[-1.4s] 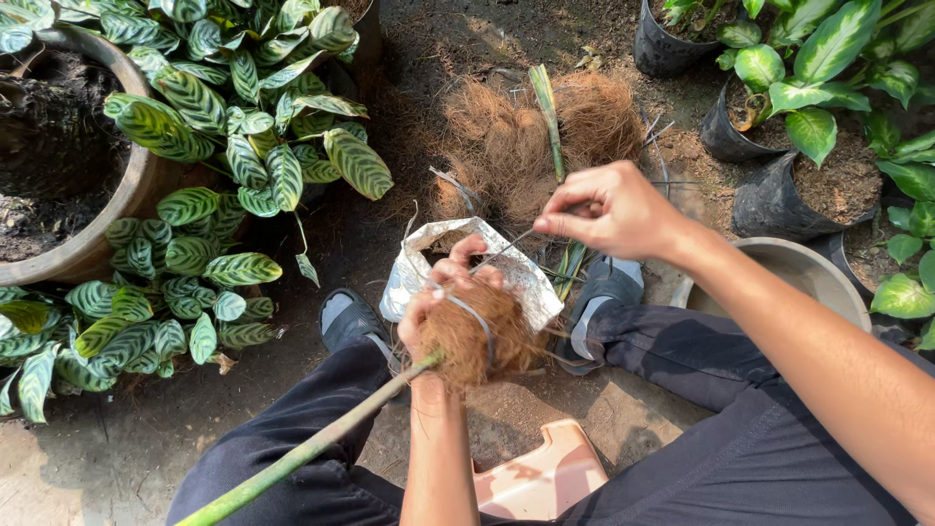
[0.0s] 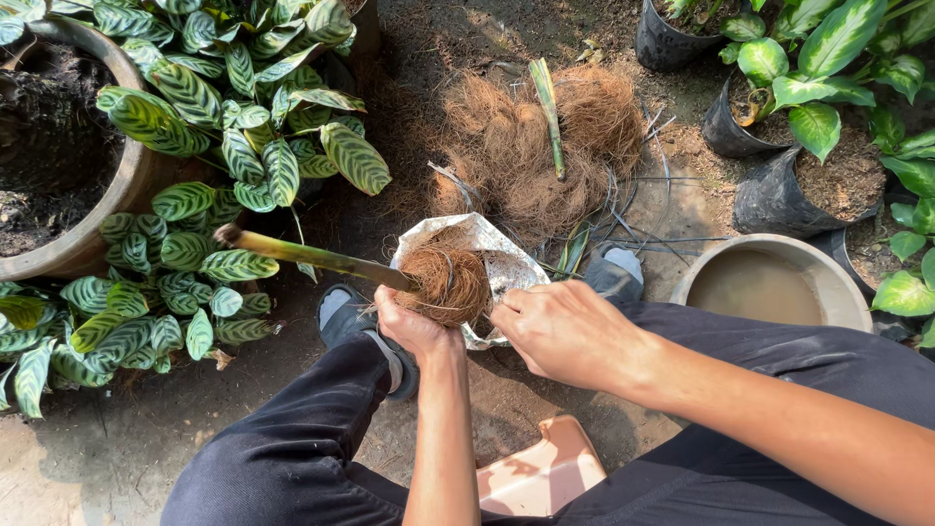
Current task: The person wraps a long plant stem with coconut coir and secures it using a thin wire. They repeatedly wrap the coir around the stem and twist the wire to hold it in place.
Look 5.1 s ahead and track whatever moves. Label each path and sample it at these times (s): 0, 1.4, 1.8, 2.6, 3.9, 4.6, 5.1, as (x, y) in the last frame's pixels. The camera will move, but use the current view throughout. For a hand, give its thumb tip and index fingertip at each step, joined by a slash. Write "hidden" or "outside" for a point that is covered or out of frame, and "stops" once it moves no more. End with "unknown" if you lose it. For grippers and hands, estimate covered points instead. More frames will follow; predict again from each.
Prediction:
plant stem with coconut coir ball: (440, 283) (507, 329) (509, 331) (462, 294) (480, 257) (484, 235) (470, 256)
thin gray wire tie: (479, 294) (507, 296) (503, 291) (472, 275) (496, 254) (496, 241) (479, 252)
left hand: (384, 284)/(403, 262) (484, 293)/(499, 280) (484, 291)/(495, 262) (412, 276)/(427, 265) (429, 266)/(454, 253) (507, 277)/(434, 233) (501, 268)/(474, 233)
right hand: (523, 331)/(519, 323) (515, 264)/(514, 245) (512, 245)/(516, 237) (508, 258)/(520, 251) (488, 320)/(494, 313) (529, 264)/(534, 256) (516, 276)/(519, 263)

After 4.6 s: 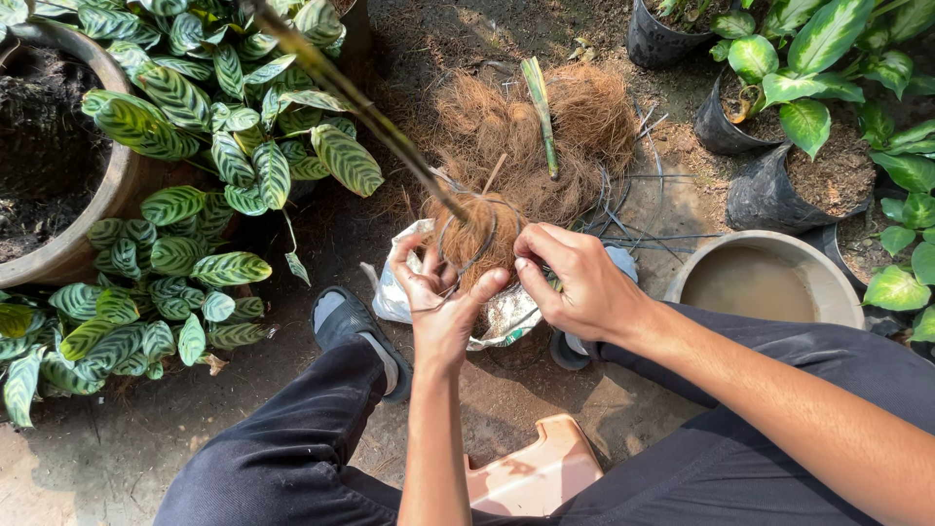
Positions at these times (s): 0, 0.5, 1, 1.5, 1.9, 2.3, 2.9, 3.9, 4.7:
plant stem with coconut coir ball: (475, 237) (461, 258) (415, 252) (408, 252) (436, 250) (479, 272) (469, 274) (427, 273) (463, 268)
thin gray wire tie: (486, 243) (470, 254) (447, 293) (444, 292) (458, 272) (501, 269) (499, 258) (496, 263) (523, 289)
left hand: (498, 279)/(425, 235) (493, 269)/(466, 235) (420, 249)/(387, 234) (418, 250)/(377, 233) (439, 252)/(423, 223) (485, 274)/(472, 240) (476, 275)/(458, 239) (390, 263)/(425, 240) (489, 265)/(468, 245)
right hand: (520, 265)/(525, 257) (508, 278)/(510, 265) (472, 377)/(473, 367) (465, 388)/(467, 386) (484, 359)/(491, 358) (538, 280)/(510, 263) (537, 224)/(542, 213) (600, 218)/(605, 213) (563, 298)/(570, 281)

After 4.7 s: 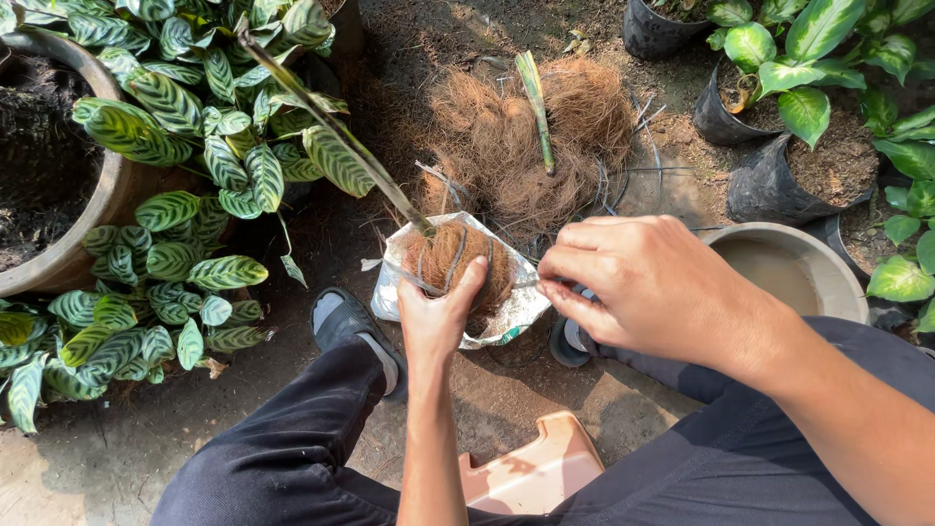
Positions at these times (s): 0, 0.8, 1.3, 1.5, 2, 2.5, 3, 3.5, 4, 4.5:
plant stem with coconut coir ball: (456, 266) (422, 267) (509, 306) (514, 300) (476, 290) (460, 273) (438, 263) (433, 264) (446, 265) (468, 259)
thin gray wire tie: (511, 286) (507, 274) (504, 313) (479, 300) (468, 304) (504, 244) (449, 273) (471, 283) (482, 263) (499, 259)
left hand: (482, 262)/(461, 243) (408, 262)/(408, 241) (530, 338)/(512, 264) (538, 344)/(510, 270) (498, 313)/(477, 257) (488, 289)/(456, 251) (472, 267)/(432, 240) (461, 259)/(420, 237) (472, 262)/(442, 236) (510, 289)/(467, 234)
right hand: (551, 295)/(559, 278) (628, 240)/(624, 235) (542, 242)/(552, 243) (565, 188)/(566, 177) (579, 177)/(589, 172) (559, 222)/(563, 215) (483, 341)/(481, 327) (496, 346)/(494, 332) (477, 321)/(478, 315) (496, 313)/(501, 298)

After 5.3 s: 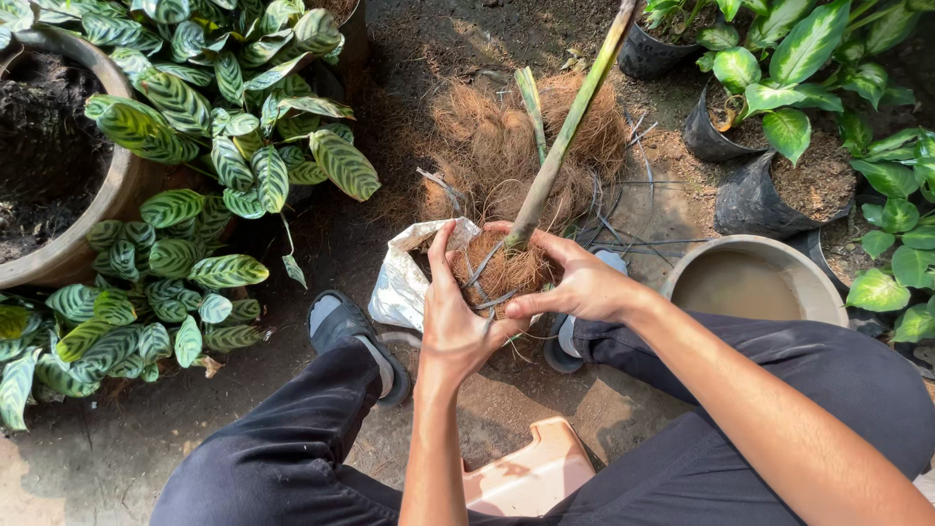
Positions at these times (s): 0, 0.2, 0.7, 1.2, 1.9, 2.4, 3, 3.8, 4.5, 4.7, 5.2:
plant stem with coconut coir ball: (505, 269) (509, 271) (510, 278) (515, 276) (582, 192) (593, 184) (553, 232) (513, 292) (508, 283) (515, 268) (516, 266)
thin gray wire tie: (489, 300) (488, 306) (479, 303) (484, 299) (545, 219) (552, 212) (531, 255) (481, 291) (485, 280) (485, 269) (483, 267)
left hand: (528, 313)/(450, 218) (528, 324)/(450, 222) (531, 321)/(481, 239) (534, 317)/(462, 226) (537, 303)/(545, 296) (523, 293)/(533, 284) (497, 291)/(510, 291) (467, 266)/(494, 276) (438, 257)/(470, 253) (425, 251)/(438, 240) (468, 262)/(483, 267)
right hand: (509, 319)/(489, 231) (519, 317)/(501, 237) (529, 345)/(506, 235) (517, 325)/(504, 232) (554, 233)/(567, 182) (569, 211)/(583, 171) (546, 289)/(543, 191) (516, 339)/(497, 259) (507, 335)/(490, 272) (515, 320)/(501, 244) (503, 315)/(504, 233)

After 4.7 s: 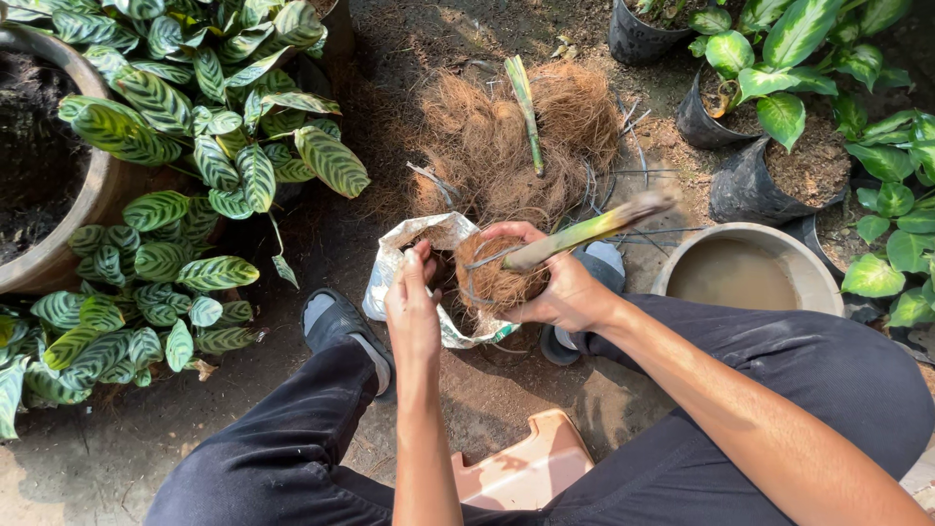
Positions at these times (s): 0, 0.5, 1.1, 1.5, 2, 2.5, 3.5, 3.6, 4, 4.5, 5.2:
plant stem with coconut coir ball: (500, 269) (501, 266) (498, 264) (489, 279) (492, 277) (500, 275) (491, 283) (492, 270) (502, 261) (497, 267) (484, 283)
thin gray wire tie: (470, 270) (468, 268) (467, 263) (499, 257) (505, 250) (508, 253) (476, 250) (472, 250) (478, 244) (477, 244) hidden
left hand: (408, 254)/(423, 242) (453, 264)/(469, 268) (466, 284)/(462, 268) (499, 290)/(473, 242) (504, 291)/(467, 253) (514, 278)/(487, 271) (490, 277)/(481, 259) (427, 283)/(420, 251) (460, 270)/(469, 266) (487, 277)/(468, 267) (500, 278)/(464, 268)
right hand: (501, 321)/(485, 245) (490, 316)/(487, 234) (490, 316)/(483, 228) (492, 318)/(482, 235) (495, 314)/(485, 236) (500, 290)/(490, 230) (483, 308)/(485, 241) (480, 309)/(490, 231) (487, 303)/(502, 225) (483, 306)/(497, 228) (487, 313)/(491, 242)

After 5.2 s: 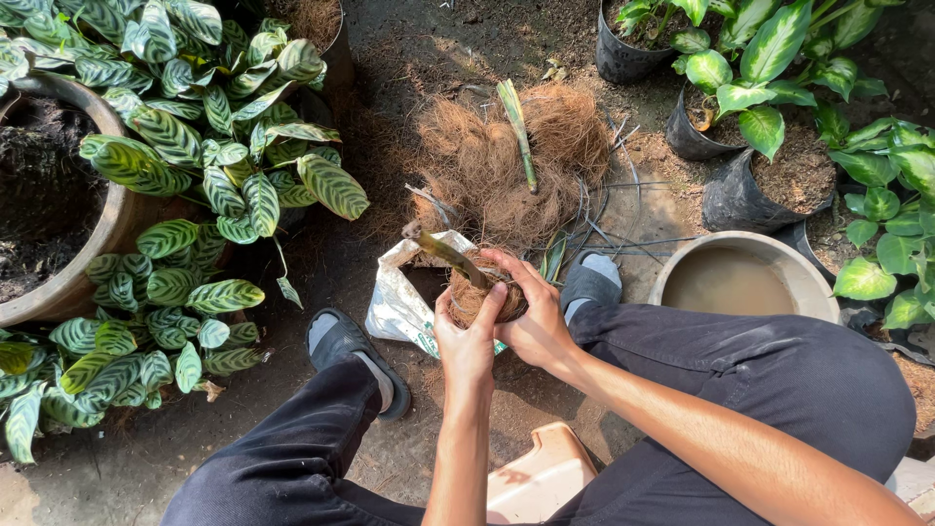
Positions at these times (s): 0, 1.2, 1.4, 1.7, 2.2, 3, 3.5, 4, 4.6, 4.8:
plant stem with coconut coir ball: (484, 294) (479, 305) (482, 305) (481, 305) (484, 311) (500, 302) (502, 313) stops
left hand: (499, 288)/(464, 280) (445, 282)/(458, 272) (445, 283)/(465, 268) (435, 283)/(463, 268) (448, 284)/(471, 272) (455, 286)/(487, 275) (457, 290)/(497, 282) (469, 297)/(492, 289) (449, 289)/(492, 282) (471, 294)/(494, 278)
right hand: (487, 322)/(489, 253) (468, 354)/(467, 264) (462, 343)/(464, 270) (461, 343)/(464, 276) (458, 344)/(470, 271) (472, 328)/(485, 288) (478, 328)/(486, 295) (477, 330)/(482, 300) (476, 325)/(481, 292) (475, 336)/(481, 283)

